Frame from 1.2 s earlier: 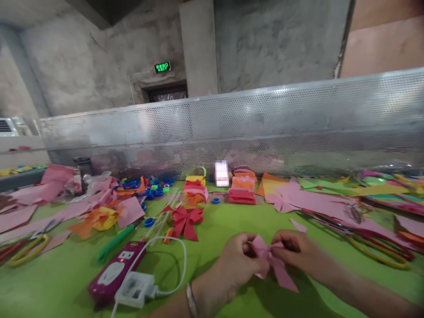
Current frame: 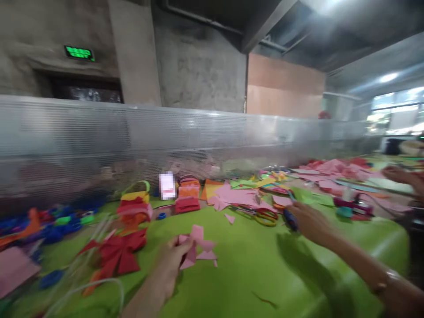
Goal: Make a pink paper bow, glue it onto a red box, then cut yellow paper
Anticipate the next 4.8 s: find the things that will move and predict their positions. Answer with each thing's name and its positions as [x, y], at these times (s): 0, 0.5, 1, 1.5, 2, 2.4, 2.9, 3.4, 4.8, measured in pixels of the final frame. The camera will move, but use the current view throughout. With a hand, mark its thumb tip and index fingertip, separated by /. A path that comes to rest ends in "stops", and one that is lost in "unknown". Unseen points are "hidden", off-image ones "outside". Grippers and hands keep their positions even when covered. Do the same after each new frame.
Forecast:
pink paper bow: [197, 246] [176, 235] [173, 233] [183, 237] [191, 240] [191, 242] [192, 241] [170, 229] [185, 241]
red paper box with pink handle: [187, 204] [187, 204] [187, 204] [187, 204] [187, 204] [187, 204] [187, 204] [187, 204] [192, 215]
dark blue glue gun: [291, 219] [294, 223] [296, 225] [269, 206] [242, 223] [237, 226] [246, 226] hidden [296, 217]
left hand: [193, 241]/[193, 241] [169, 238]/[173, 233] [172, 231]/[171, 228] [187, 234]/[188, 236] [191, 237]/[193, 248] [191, 238]/[194, 250] [191, 238]/[192, 249] [178, 225]/[169, 227] [191, 237]/[185, 239]

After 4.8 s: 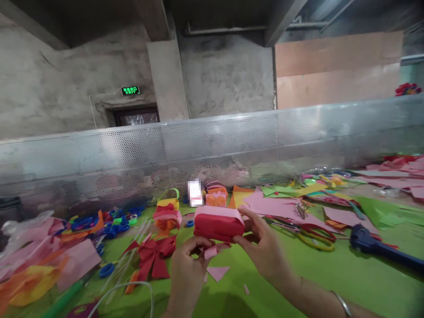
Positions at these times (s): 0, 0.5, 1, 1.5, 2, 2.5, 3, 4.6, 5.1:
pink paper bow: [212, 252] [214, 246] [214, 247] [211, 248] [214, 252] [224, 253] [222, 256] [226, 256] [224, 263]
red paper box with pink handle: [218, 224] [216, 226] [216, 227] [214, 232] [214, 233] [223, 236] [222, 237] [225, 242] [222, 244]
left hand: [218, 248]/[212, 250] [218, 244]/[196, 239] [217, 241]/[193, 225] [214, 242]/[197, 233] [217, 245]/[205, 232] [228, 251]/[215, 234] [223, 245]/[216, 237] unknown
right hand: [236, 236]/[235, 211] [235, 240]/[232, 215] [235, 241]/[230, 219] [233, 246]/[227, 223] [232, 247]/[228, 221] [231, 244]/[234, 214] [231, 244]/[235, 214] [231, 241]/[234, 222] [230, 249]/[232, 227]

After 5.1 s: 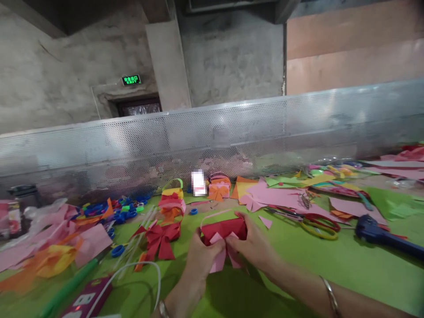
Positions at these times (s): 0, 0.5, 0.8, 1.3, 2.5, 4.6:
pink paper bow: [225, 247] [225, 251] [225, 250] [221, 248] [221, 228] [213, 196]
red paper box with pink handle: [223, 231] [225, 231] [225, 231] [222, 237] [231, 219] [216, 188]
left hand: [225, 239]/[214, 227] [227, 240]/[216, 227] [227, 242]/[219, 229] [220, 234]/[211, 229] [219, 236]/[220, 240] [217, 247]/[212, 231]
right hand: [231, 235]/[233, 215] [231, 236]/[233, 214] [231, 237]/[232, 214] [234, 231]/[232, 224] [240, 219]/[243, 213] [321, 230]/[316, 226]

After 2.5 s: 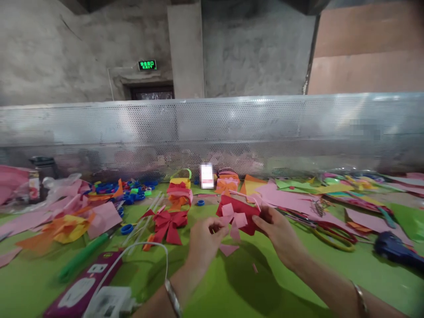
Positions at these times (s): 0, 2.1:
pink paper bow: [233, 220] [222, 189]
red paper box with pink handle: [239, 214] [226, 181]
left hand: [228, 228]/[228, 232] [224, 239]/[218, 223]
right hand: [252, 214]/[254, 209] [335, 238]/[329, 232]

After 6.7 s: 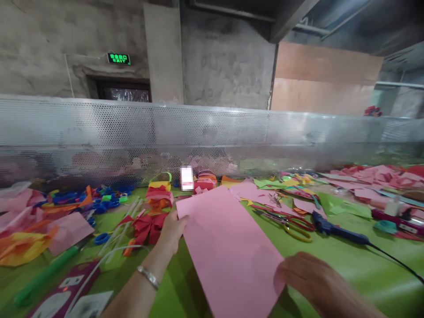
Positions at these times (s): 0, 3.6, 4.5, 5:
large pink paper sheet: [229, 252] [236, 279] [242, 253] [234, 277]

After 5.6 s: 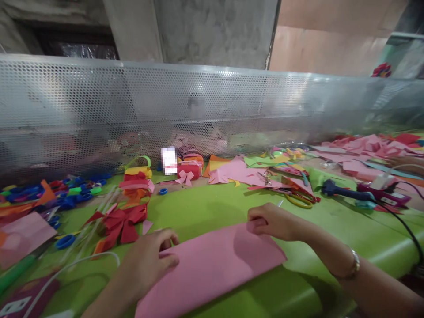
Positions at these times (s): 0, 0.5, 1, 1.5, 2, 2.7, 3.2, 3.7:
large pink paper sheet: [212, 265] [214, 280] [211, 260] [218, 258] [221, 258] [217, 259] [225, 266] [217, 264]
left hand: [174, 258]/[176, 253] [171, 267]/[176, 276] [176, 247]/[179, 253] [205, 247]/[197, 264] [219, 269]/[221, 237] [216, 265]/[221, 236] [221, 272]/[224, 240] [218, 273]/[222, 240]
right hand: [257, 229]/[256, 231] [257, 230]/[256, 243] [252, 221]/[250, 231] [251, 230]/[248, 233] [251, 226]/[248, 231] [273, 298]/[263, 269] outside/[225, 282] [267, 293]/[255, 260]

